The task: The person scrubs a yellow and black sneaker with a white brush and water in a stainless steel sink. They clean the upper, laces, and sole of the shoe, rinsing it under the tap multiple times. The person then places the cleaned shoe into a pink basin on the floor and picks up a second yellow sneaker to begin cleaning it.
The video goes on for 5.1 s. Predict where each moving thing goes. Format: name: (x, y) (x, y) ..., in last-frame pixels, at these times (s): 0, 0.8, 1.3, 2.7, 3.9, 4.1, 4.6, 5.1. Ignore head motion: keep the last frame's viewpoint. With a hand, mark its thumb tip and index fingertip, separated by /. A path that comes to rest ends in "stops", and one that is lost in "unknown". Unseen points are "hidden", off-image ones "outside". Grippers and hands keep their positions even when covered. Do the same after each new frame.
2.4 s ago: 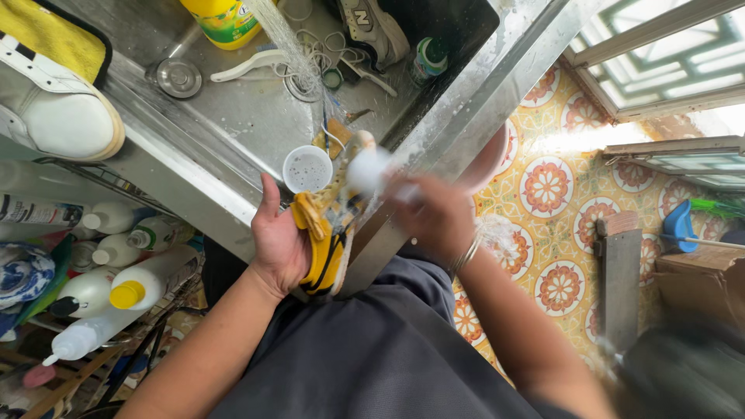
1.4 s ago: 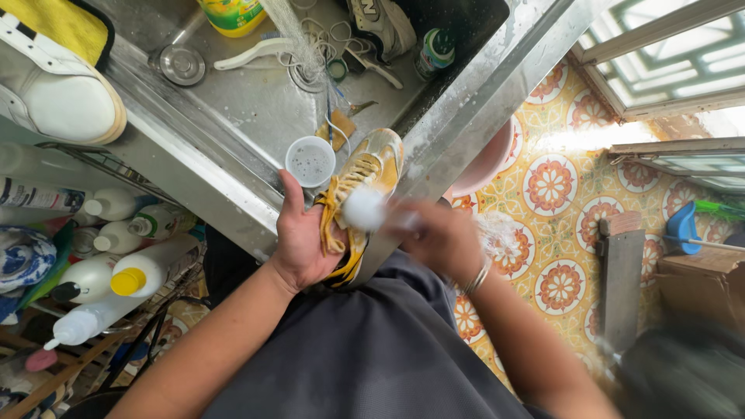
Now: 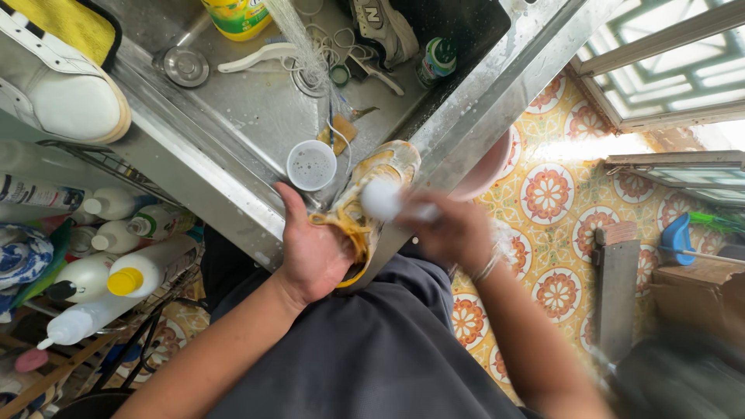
yellow and black sneaker: (365, 209) (373, 202) (369, 208) (367, 202) (247, 172) (286, 175) (321, 179) (324, 173)
white scrubbing brush: (393, 204) (364, 241) (390, 204) (409, 172) (327, 136) (341, 181) (308, 233) (314, 212)
left hand: (274, 185)/(370, 176) (284, 178)/(376, 177) (292, 177)/(379, 178) (331, 192)/(378, 186) (270, 229)/(262, 195) (314, 252)/(293, 188) (321, 258)/(320, 186) (329, 254)/(317, 192)
right hand: (395, 216)/(402, 200) (382, 261)/(378, 242) (399, 227)/(405, 210) (407, 196)/(421, 177) (348, 159)/(332, 127) (354, 204)/(345, 171) (328, 250)/(322, 231) (335, 231)/(330, 206)

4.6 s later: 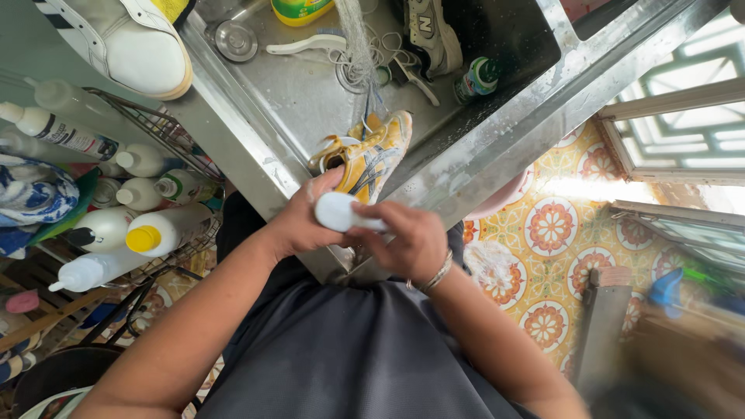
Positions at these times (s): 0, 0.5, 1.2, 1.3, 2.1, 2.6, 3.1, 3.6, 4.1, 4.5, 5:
yellow and black sneaker: (367, 166) (368, 162) (365, 179) (368, 167) (356, 163) (346, 173) (358, 187) (363, 190) (363, 194) (362, 189) (358, 181)
white scrubbing brush: (348, 215) (356, 196) (396, 177) (370, 199) (386, 220) (413, 210) (431, 203) (437, 200) (438, 202) (398, 235) (408, 232)
left hand: (355, 243)/(363, 173) (361, 240)/(355, 179) (373, 245)/(356, 169) (372, 239)/(355, 169) (365, 238)/(353, 187) (382, 224)/(374, 195) (375, 209)/(381, 192) (378, 214)/(379, 195) (378, 219)/(381, 198) (379, 228)/(382, 210) (385, 239)/(388, 219)
right hand: (363, 236)/(363, 216) (371, 218)/(373, 194) (395, 188)/(403, 172) (382, 218)/(387, 191) (390, 237)/(400, 217) (410, 220)/(426, 209) (426, 215)/(443, 203) (437, 210)/(449, 200) (435, 210)/(447, 199) (401, 255)/(414, 237) (412, 249)/(422, 231)

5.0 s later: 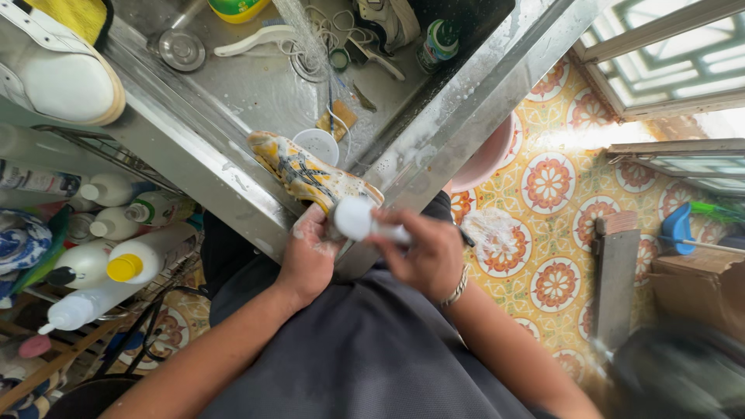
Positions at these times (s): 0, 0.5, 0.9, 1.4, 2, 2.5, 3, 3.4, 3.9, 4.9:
yellow and black sneaker: (314, 178) (328, 186) (322, 193) (301, 195) (271, 188) (256, 185) (235, 178) (233, 173) (269, 194) (279, 204)
white scrubbing brush: (367, 222) (368, 215) (397, 191) (369, 190) (322, 177) (313, 182) (311, 138) (298, 127) (292, 223) (353, 171)
left hand: (352, 232)/(351, 211) (347, 218)/(343, 185) (325, 217)/(329, 185) (288, 214)/(299, 183) (241, 212)/(251, 188) (232, 212)/(245, 185) (174, 204)/(184, 177) (231, 181)/(254, 169) (245, 196)/(302, 191) (238, 219)/(287, 198)
right hand: (374, 239)/(380, 219) (374, 234)/(387, 216) (394, 199)/(409, 184) (366, 197)/(379, 182) (320, 187)/(329, 168) (316, 189)/(321, 169) (308, 158)/(318, 128) (294, 162)/(302, 120) (311, 243)/(301, 214) (357, 193)/(370, 175)

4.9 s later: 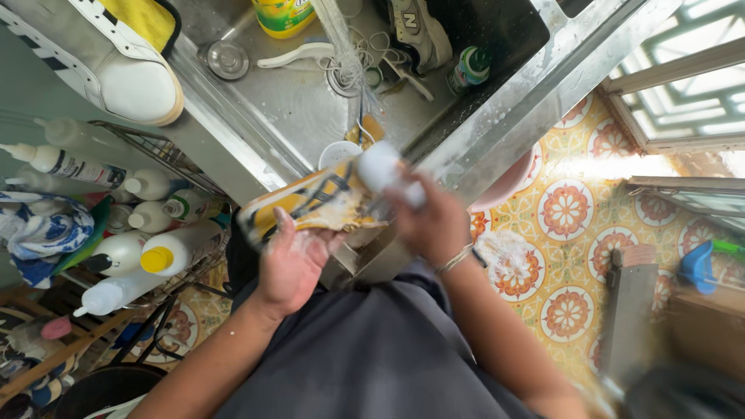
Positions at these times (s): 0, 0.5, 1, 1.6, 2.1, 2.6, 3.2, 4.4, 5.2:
yellow and black sneaker: (317, 201) (369, 179) (341, 131) (297, 84) (305, 79) (372, 118) (390, 137) (355, 176) (354, 179)
white scrubbing brush: (389, 176) (388, 123) hidden hidden hidden (399, 177) (399, 166) (446, 233) (401, 220)
left hand: (278, 212)/(324, 196) (256, 185)/(335, 180) (297, 142)/(344, 138) (252, 99)/(277, 69) (262, 95)/(295, 76) (329, 112)/(362, 107) (356, 133)/(380, 126) (354, 250)/(353, 236) (351, 249)/(329, 217)
right hand: (390, 197)/(404, 181) (366, 223)/(355, 170) (374, 142)/(352, 131) (358, 168)/(356, 154) (356, 158)/(348, 142) (401, 211)/(414, 196) (387, 217)/(399, 193) (372, 246)/(404, 242) (405, 236)/(409, 215)

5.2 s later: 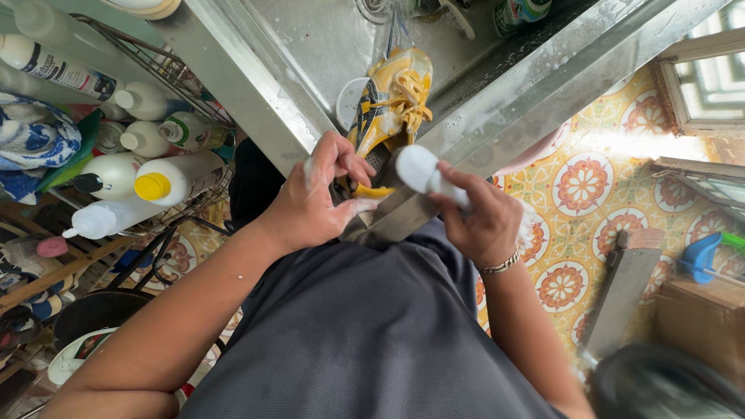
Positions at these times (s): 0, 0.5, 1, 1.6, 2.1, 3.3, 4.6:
yellow and black sneaker: (384, 122) (382, 118) (376, 126) (385, 62) (389, 57) outside (415, 32)
white scrubbing brush: (430, 177) (395, 210) (411, 109) (445, 123) (490, 55) (430, 72) (425, 109)
left hand: (370, 203)/(351, 164) (374, 205)/(347, 167) (373, 217)/(361, 191) (338, 72)/(392, 74) (349, 34)/(401, 48) outside (371, 28)/(415, 28)
right hand: (431, 196)/(441, 172) (416, 224)/(419, 197) (388, 161)/(418, 147) (398, 144)/(440, 99) (438, 78)/(478, 65) (450, 112)/(453, 79) (424, 115)/(431, 113)

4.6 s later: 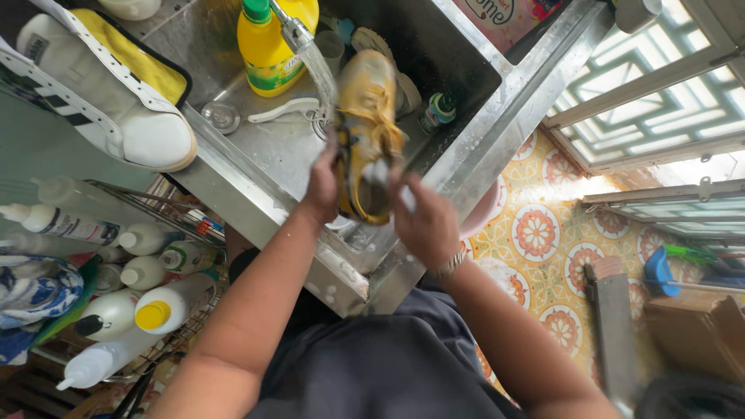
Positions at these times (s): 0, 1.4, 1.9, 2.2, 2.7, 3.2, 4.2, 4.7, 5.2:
yellow and black sneaker: (368, 134) (374, 142) (371, 127) (376, 137) (365, 127) (374, 137) (368, 134) (376, 153) (377, 141)
white scrubbing brush: (390, 184) (400, 174) (392, 197) (404, 206) (388, 193) (398, 199) (388, 194) (412, 182) (376, 203)
left hand: (336, 137)/(367, 131) (338, 132)/(371, 140) (336, 124)/(374, 132) (335, 129)/(376, 136) (330, 129)/(364, 126) (332, 128)/(370, 129) (331, 119)/(369, 131) (349, 135)/(377, 148) (339, 129)/(373, 134)
right hand: (391, 188)/(396, 186) (406, 183)/(407, 177) (398, 218)/(404, 213) (398, 209)/(403, 205) (397, 210)/(400, 200) (391, 201)/(398, 192) (393, 209)/(394, 199) (414, 192)/(418, 184) (382, 214)/(382, 207)

